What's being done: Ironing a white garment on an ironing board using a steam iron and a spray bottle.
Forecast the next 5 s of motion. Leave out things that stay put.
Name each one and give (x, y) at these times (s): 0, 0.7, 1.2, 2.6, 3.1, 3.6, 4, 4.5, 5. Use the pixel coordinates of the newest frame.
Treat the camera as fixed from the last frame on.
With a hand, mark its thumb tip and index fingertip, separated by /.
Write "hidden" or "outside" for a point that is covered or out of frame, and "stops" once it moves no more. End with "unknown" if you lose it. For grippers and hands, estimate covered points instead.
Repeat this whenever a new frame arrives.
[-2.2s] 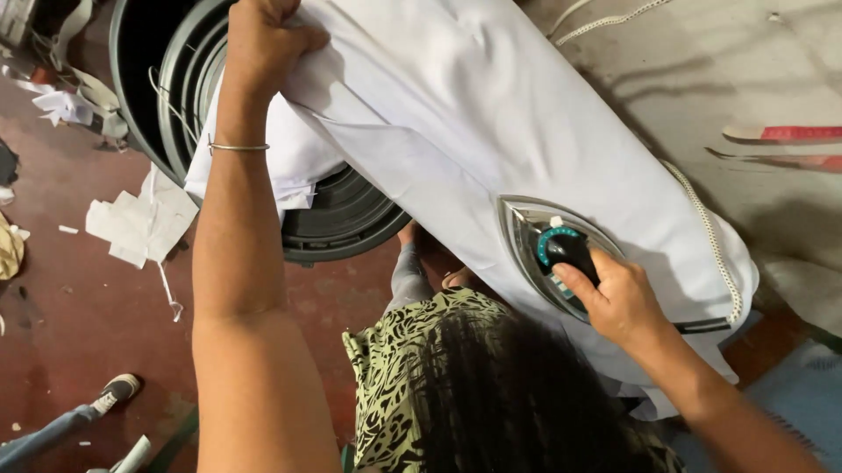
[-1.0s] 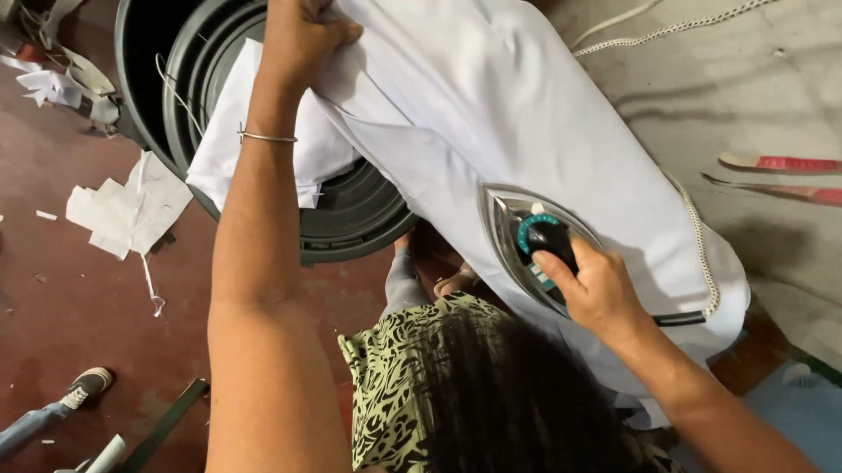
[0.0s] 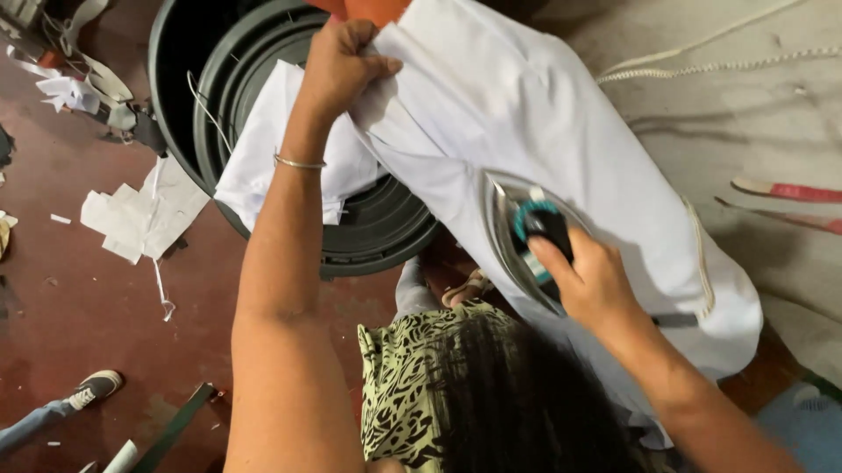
black and silver iron with teal dial: (545, 244) (526, 216) (561, 243) (661, 321) (634, 308) (615, 278) (604, 266) (589, 251) (579, 237)
large white garment with frayed edge: (546, 184) (537, 186) (579, 221) (651, 311) (609, 274) (617, 265) (608, 256) (599, 250) (599, 258)
left hand: (398, 64)/(363, 60) (371, 62)/(348, 6) (540, 205)/(541, 224) (654, 299)/(680, 293) (462, 124)/(449, 132) (470, 122)/(464, 131) (470, 122)/(458, 133) (471, 124)/(459, 133) (450, 187)/(445, 173)
right hand: (540, 244)/(547, 249) (494, 216)/(520, 230) (699, 349)/(720, 343) (812, 402)/(809, 382) (621, 290)/(633, 306) (605, 269)/(615, 278) (592, 256)/(612, 270) (577, 234)/(607, 255) (557, 213)/(593, 234)

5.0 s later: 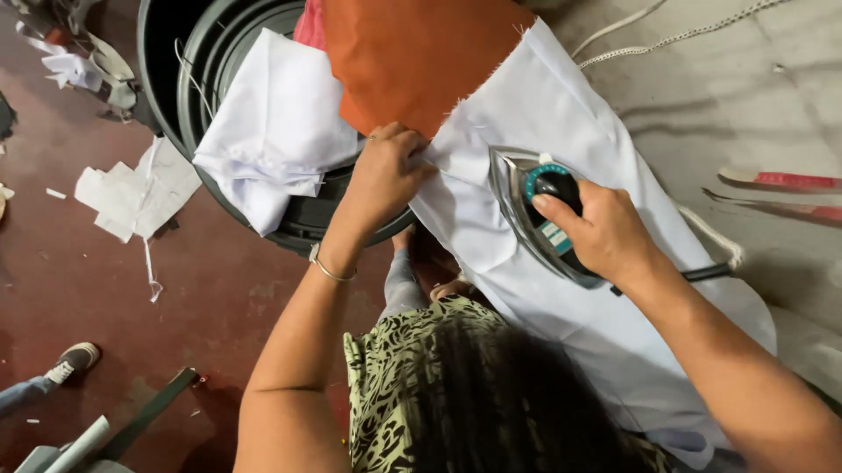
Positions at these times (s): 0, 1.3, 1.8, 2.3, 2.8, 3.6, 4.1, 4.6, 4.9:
black and silver iron with teal dial: (558, 218) (505, 152) (614, 275) (640, 302) (643, 300) (642, 308) (650, 315) (622, 293) (629, 282)
large white garment with frayed edge: (579, 243) (565, 239) (614, 263) (631, 293) (656, 301) (585, 268) (576, 273) (585, 268) (577, 254)
left hand: (427, 162)/(423, 148) (427, 175)/(421, 162) (478, 180)/(470, 175) (537, 232)/(529, 185) (558, 201)/(522, 214) (465, 262)/(450, 263) (450, 267)/(446, 240) (448, 130)/(422, 118) (453, 105)/(445, 108)
right hand: (535, 191)/(573, 217) (478, 119)/(525, 149) (599, 252)/(629, 281) (627, 282)/(657, 309) (630, 286)/(653, 308) (649, 289)/(658, 308) (654, 296)/(665, 318) (617, 280)/(648, 304) (619, 275)/(640, 292)

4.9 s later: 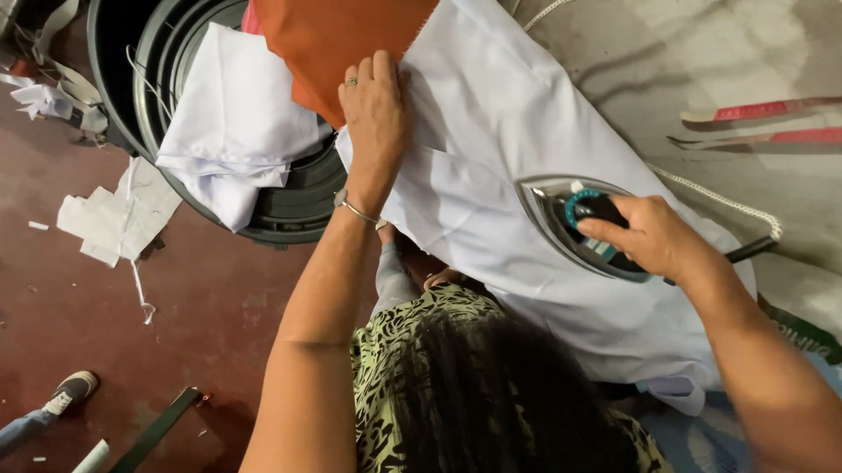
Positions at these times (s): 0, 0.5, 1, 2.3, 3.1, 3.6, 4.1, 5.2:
black and silver iron with teal dial: (592, 230) (527, 174) (539, 183) (370, 120) (461, 157) (553, 201) (380, 133) (464, 201)
large white garment with frayed edge: (539, 210) (512, 174) (492, 168) (474, 171) (478, 167) (476, 169) (472, 175) (501, 163)
left hand: (397, 73)/(390, 78) (367, 29)/(362, 46) (466, 190)/(463, 152) (324, 109)/(331, 110) (327, 106)/(327, 112) (336, 100)/(311, 115) (309, 87)/(324, 93) (416, 112)/(430, 57)
right hand: (580, 223)/(604, 239) (514, 162)/(546, 176) (525, 168)/(564, 194) (331, 102)/(383, 116) (436, 139)/(474, 156) (548, 184)/(580, 211) (343, 106)/(396, 121) (424, 201)/(460, 214)

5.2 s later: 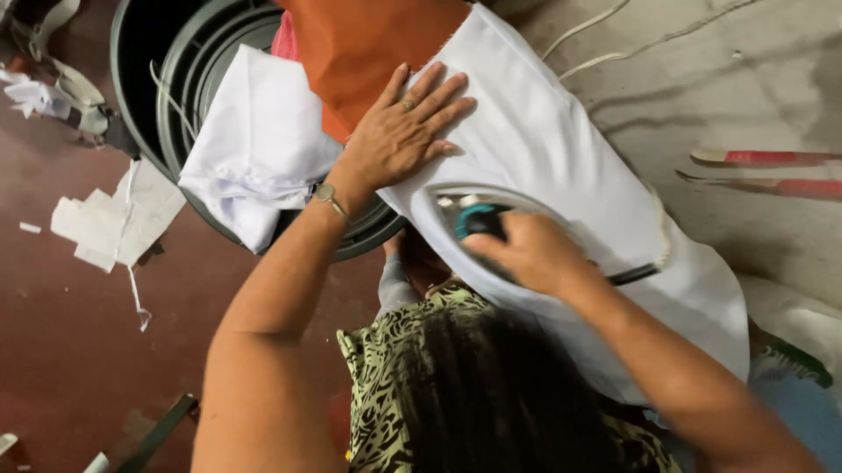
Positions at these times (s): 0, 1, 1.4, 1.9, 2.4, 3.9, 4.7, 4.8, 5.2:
black and silver iron with teal dial: (503, 240) (611, 286) (567, 203) (568, 262) (576, 251) (504, 174) (431, 128) (410, 111) (417, 147)
large white garment with frayed edge: (553, 217) (560, 200) (560, 200) (560, 200) (544, 219) (498, 207) (480, 220) stops
left hand: (459, 152)/(473, 99) (515, 165)/(537, 113) (502, 144)/(522, 84) (498, 144)/(515, 84) (496, 203)/(487, 150) (376, 85)/(321, 43) (324, 90)/(389, 85) (323, 99)/(394, 93) (306, 103)/(392, 92)
right hand: (466, 241)/(496, 251) (609, 275)/(633, 307) (566, 172)/(580, 211) (545, 275)/(570, 282) (569, 235)/(582, 260) (501, 130)/(520, 163) (405, 75)/(436, 39) (370, 54)/(398, 12) (387, 106)/(410, 61)

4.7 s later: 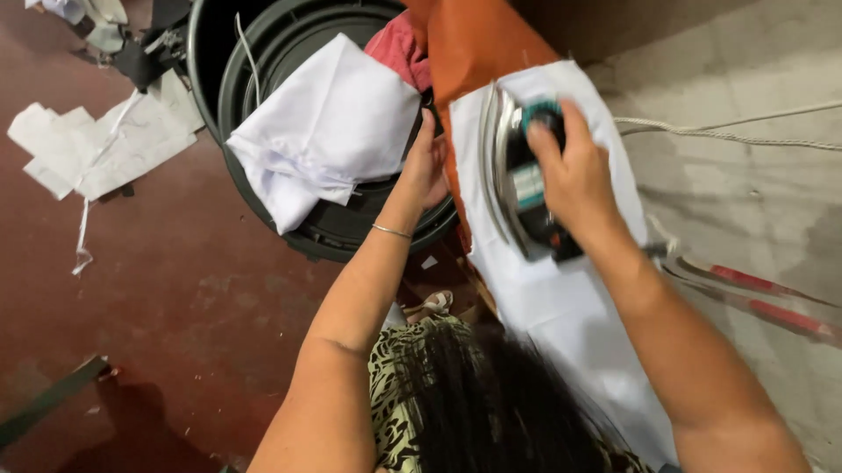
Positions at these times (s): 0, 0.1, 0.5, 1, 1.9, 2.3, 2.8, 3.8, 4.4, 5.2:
black and silver iron with teal dial: (531, 173) (524, 154) (516, 186) (534, 224) (565, 203) (556, 122) (556, 142) (537, 282) (530, 295) (566, 263)
large white garment with frayed edge: (566, 269) (567, 272) (567, 272) (567, 272) (574, 272) (576, 267) (574, 270) (577, 269) (584, 281) (596, 288)
left hand: (430, 103)/(481, 118) (424, 110)/(482, 127) (410, 109)/(487, 126) (452, 117)/(485, 121) (468, 115)/(480, 129) (465, 121)/(482, 123) (466, 121)/(481, 123) (431, 223)/(479, 240) (408, 228)/(478, 247) (479, 246)/(477, 241)
right hand: (536, 124)/(561, 101) (518, 96)/(544, 69) (511, 144)/(534, 111) (540, 202)/(559, 163) (577, 162)/(601, 131) (572, 66)/(591, 30) (569, 82)/(590, 50) (527, 269)/(545, 225) (514, 280)/(530, 234) (564, 229)/(588, 191)

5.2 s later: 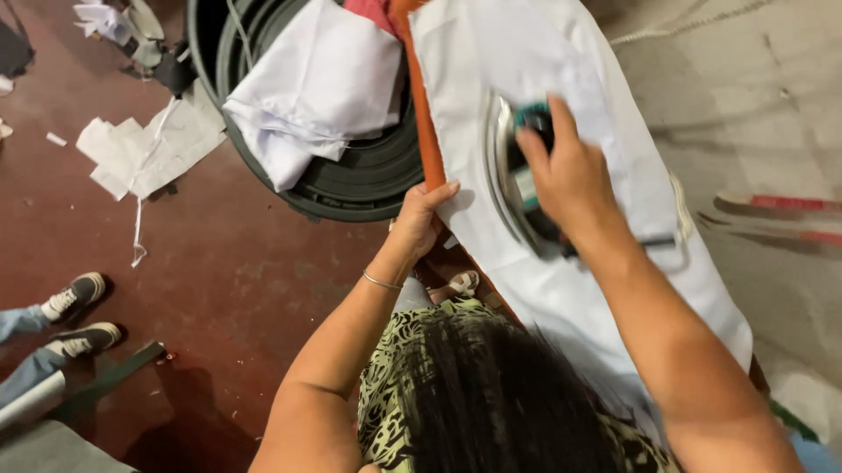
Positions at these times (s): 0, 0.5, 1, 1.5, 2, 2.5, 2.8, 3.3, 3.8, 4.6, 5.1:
black and silver iron with teal dial: (534, 179) (555, 210) (524, 257) (597, 258) (632, 370) (672, 366) (626, 274) (566, 166) (523, 131) (484, 66) (471, 36)
large white garment with frayed edge: (572, 204) (563, 205) (561, 215) (572, 213) (589, 220) (592, 230) (591, 213) (573, 179) (562, 180) (539, 158) (559, 137)
left hand: (455, 184)/(456, 182) (450, 193)/(446, 193) (431, 185)/(427, 186) (421, 161)/(399, 145) (612, 194)/(621, 139) (515, 234)/(516, 175) (504, 163)/(487, 103) (473, 103)/(458, 47) (440, 23)/outside outside (389, 1)/outside
right hand: (523, 138)/(550, 98) (552, 174)/(575, 140) (466, 257)/(485, 204) (588, 230)/(614, 198) (630, 348)/(642, 316) (681, 353)/(688, 310) (616, 261)/(625, 221) (555, 142)/(573, 103) (517, 101)/(536, 68) (473, 7)/outside outside

